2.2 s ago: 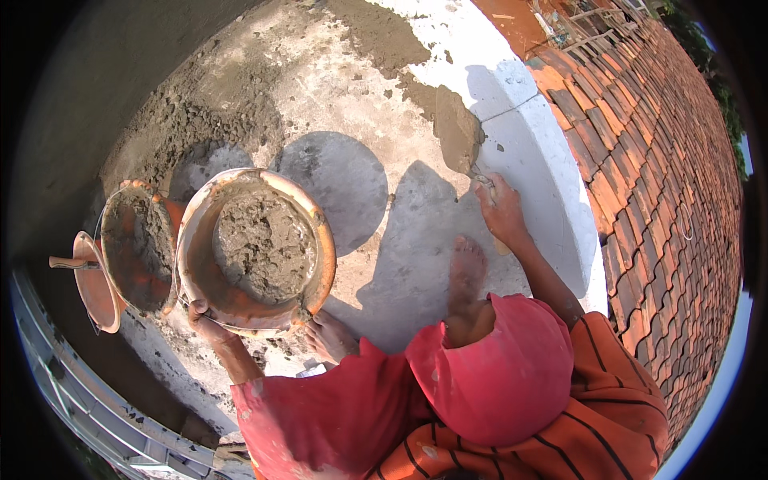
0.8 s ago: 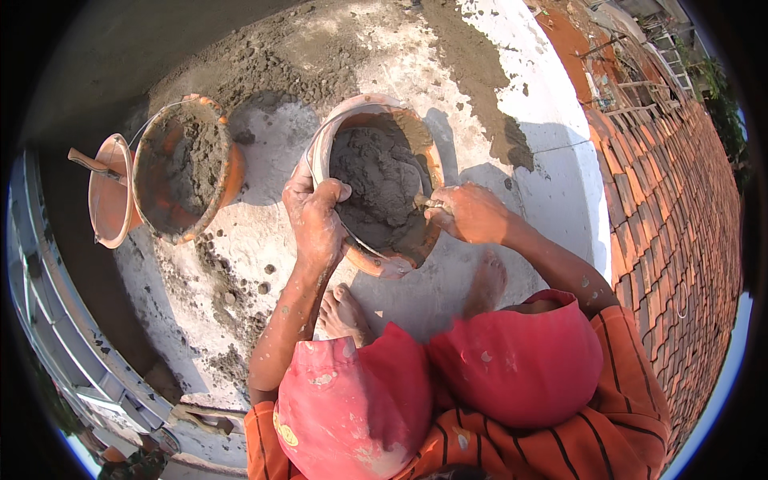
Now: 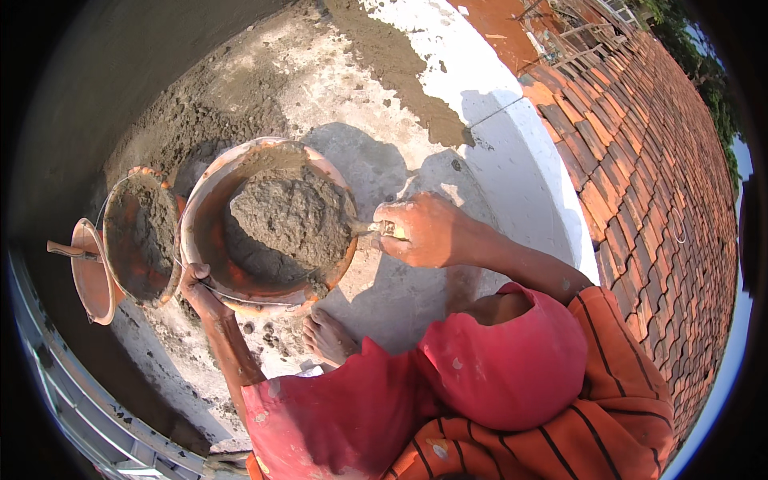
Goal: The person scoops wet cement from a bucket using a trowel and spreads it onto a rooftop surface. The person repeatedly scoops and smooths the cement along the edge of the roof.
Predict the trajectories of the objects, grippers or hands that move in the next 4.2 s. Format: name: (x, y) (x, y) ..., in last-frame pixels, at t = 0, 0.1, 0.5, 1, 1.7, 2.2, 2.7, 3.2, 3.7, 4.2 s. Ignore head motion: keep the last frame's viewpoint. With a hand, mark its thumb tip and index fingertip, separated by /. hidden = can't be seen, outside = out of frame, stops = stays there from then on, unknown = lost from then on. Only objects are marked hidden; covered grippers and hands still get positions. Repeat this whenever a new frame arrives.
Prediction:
orange cement bucket: (269, 224) (255, 216) (255, 240) (256, 243) (254, 242) (257, 235) (305, 217) (302, 213) (257, 225) (255, 231)
pointed trowel with wooden handle: (318, 222) (294, 252) (509, 159) (388, 99) (486, 141) (482, 166) (402, 159) (344, 195) (364, 304) (486, 194)
left hand: (201, 269)/(202, 251) (194, 273)/(195, 259) (197, 289)/(199, 274) (195, 287)/(196, 272) (195, 284)/(197, 267) (196, 280)/(198, 258) (265, 231)/(256, 186) (240, 206)/(242, 188) (189, 263)/(190, 236) (190, 279)/(191, 256)
right hand: (382, 243)/(384, 225) (368, 264)/(369, 244) (512, 193)/(512, 208) (398, 122)/(404, 121) (504, 192)/(514, 185) (521, 207)/(516, 217) (440, 191)/(444, 171) (396, 216)/(397, 202) (436, 292)/(434, 283) (516, 229)/(517, 236)

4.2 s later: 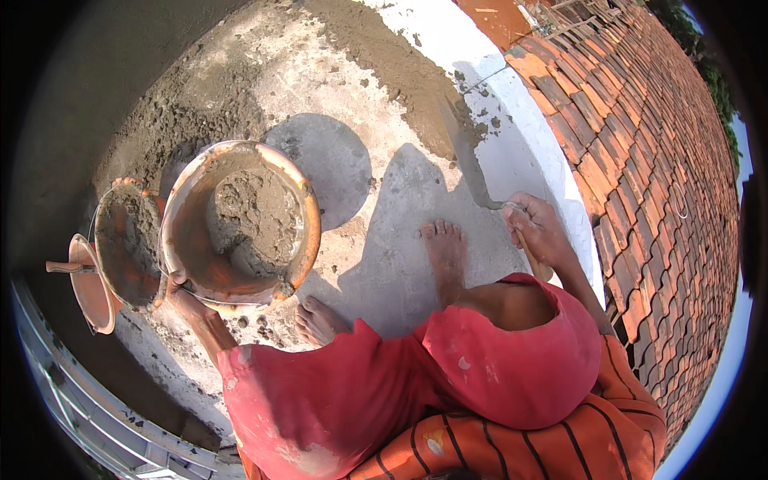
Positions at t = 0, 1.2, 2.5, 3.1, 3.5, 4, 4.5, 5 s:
orange cement bucket: (241, 224) (226, 226) (268, 207) (261, 209) (267, 227) (258, 239) stops
pointed trowel with wooden handle: (473, 172) (381, 248) (317, 193) (304, 191) (185, 213) (430, 105) (310, 5) (360, 29)
left hand: (182, 278)/(181, 256) (181, 287)/(181, 269) (209, 208)/(215, 186) (191, 229)/(198, 210) (175, 270)/(183, 249) (183, 283)/(190, 266) (183, 279)/(191, 269) (181, 276)/(188, 261)
right hand: (506, 209)/(509, 216) (486, 274)/(482, 248) (371, 209)/(373, 193) (358, 204)/(362, 186) (255, 206)/(262, 182) (436, 112)/(443, 129) (317, 25)/(326, 24) (377, 54)/(386, 53)

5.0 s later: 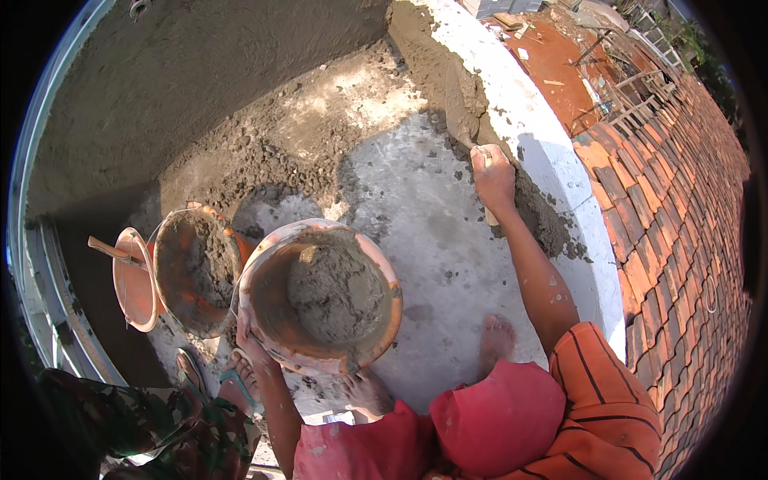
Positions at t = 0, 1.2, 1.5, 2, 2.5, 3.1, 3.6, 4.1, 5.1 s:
orange cement bucket: (320, 298) (344, 287) (353, 293) (374, 293) (339, 288) (323, 297) (323, 294) (317, 279) (364, 301)
pointed trowel with wooden handle: (462, 120) (460, 258) (447, 224) (401, 281) (398, 247) (457, 142) (508, 184) (425, 359) (402, 298)
left hand: (239, 312)/(248, 299) (267, 296)/(278, 274) (285, 306)/(295, 284) (320, 298)/(320, 272) (256, 308)/(268, 288) (244, 326)/(258, 316) (243, 321)/(251, 304) (243, 320)/(255, 299) (311, 296)/(317, 264)
right hand: (475, 151)/(482, 150) (508, 297)/(516, 283) (490, 275)/(493, 261) (442, 293)/(448, 281) (446, 256)/(448, 254) (467, 161)/(475, 165) (518, 211)/(526, 209) (512, 351)/(501, 333) (455, 316)/(461, 304)

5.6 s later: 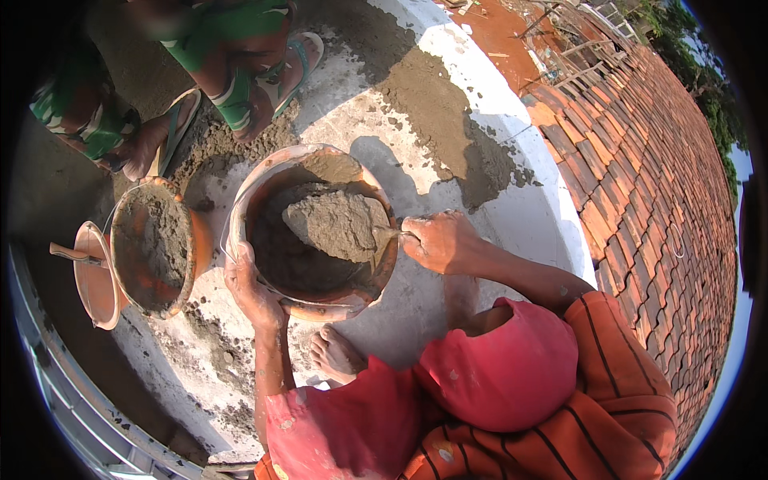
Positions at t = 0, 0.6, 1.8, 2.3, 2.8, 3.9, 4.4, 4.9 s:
orange cement bucket: (312, 235) (302, 241) (267, 252) (267, 255) (263, 253) (312, 232) (316, 228) (306, 232)
pointed trowel with wooden handle: (354, 228) (353, 228) (451, 154) (510, 213) (465, 237) (350, 223) (367, 212) (434, 107)
left hand: (241, 244)/(247, 220) (232, 255)/(242, 232) (186, 281)/(197, 265) (187, 286)/(197, 268) (186, 288)/(196, 271) (251, 226)/(259, 199) (243, 241)/(253, 212) (225, 250)/(236, 227)
right hand: (408, 240)/(415, 236) (413, 247)/(418, 237) (462, 189)/(468, 189) (521, 252)/(525, 255) (503, 279)/(509, 268) (402, 236)/(406, 232) (419, 239)/(421, 228) (460, 137)/(463, 157)

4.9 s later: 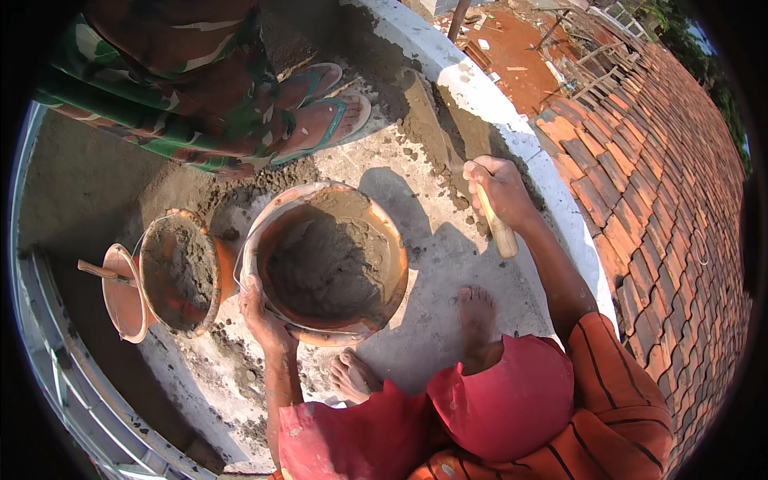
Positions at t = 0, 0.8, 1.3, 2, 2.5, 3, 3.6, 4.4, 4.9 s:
orange cement bucket: (324, 264) (343, 258) (342, 256) (341, 256) (346, 258) (343, 265) (324, 268) (346, 251) (344, 253)
pointed trowel with wooden handle: (442, 138) (415, 120) (485, 174) (469, 141) (435, 215) (367, 261) (326, 221) (395, 100) (433, 106)
left hand: (249, 281)/(259, 259) (286, 261)/(291, 239) (282, 259)/(286, 238) (280, 260)/(283, 237) (300, 258)/(300, 235) (304, 260)/(307, 234) (256, 263)/(261, 238) (293, 253)/(298, 233) (290, 253)/(297, 237)
right hand: (469, 166)/(473, 186) (430, 148)/(436, 146) (498, 214)/(503, 211) (507, 164)/(510, 176) (486, 238)/(495, 224) (413, 267)/(417, 264) (402, 239)/(404, 225) (410, 125)/(419, 123) (448, 138)/(457, 134)

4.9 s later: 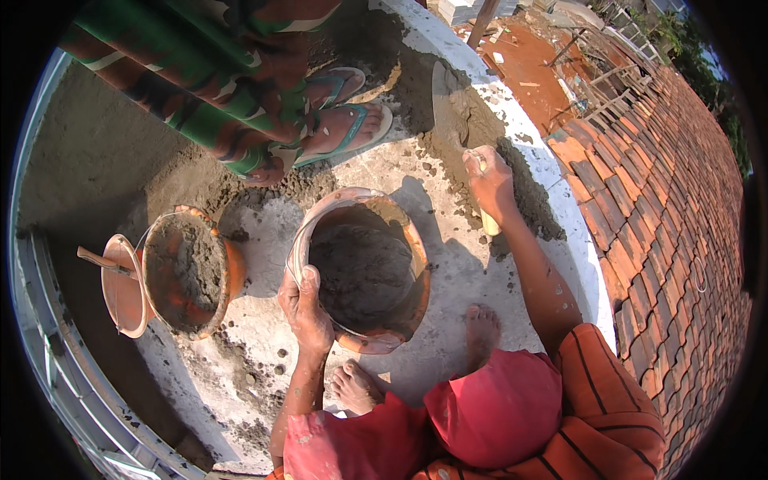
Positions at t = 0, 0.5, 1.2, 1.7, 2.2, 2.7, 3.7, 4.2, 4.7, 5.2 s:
orange cement bucket: (360, 270) (355, 269) (361, 269) (367, 280) (349, 273) (341, 271) (387, 272) (388, 274) (383, 277) (426, 314)
pointed trowel with wooden handle: (454, 124) (480, 172) (450, 220) (388, 270) (372, 276) (421, 319) (484, 270) (528, 284) (530, 292) (507, 339)
left hand: (306, 267)/(313, 250) (299, 267)/(308, 251) (313, 258)/(314, 233) (332, 270)/(327, 243) (285, 265)/(288, 250) (271, 254)/(282, 240) (349, 231)/(353, 209) (355, 230)/(358, 204) (354, 243)/(353, 218) (379, 326)/(397, 281)
right hand: (466, 158)/(475, 154) (513, 218)/(521, 208) (503, 243)/(515, 234) (438, 302)/(449, 292) (422, 301)/(430, 292) (465, 359)/(471, 344) (494, 297)/(499, 298) (533, 327)/(543, 319) (545, 329)/(543, 334) (531, 375)/(541, 363)

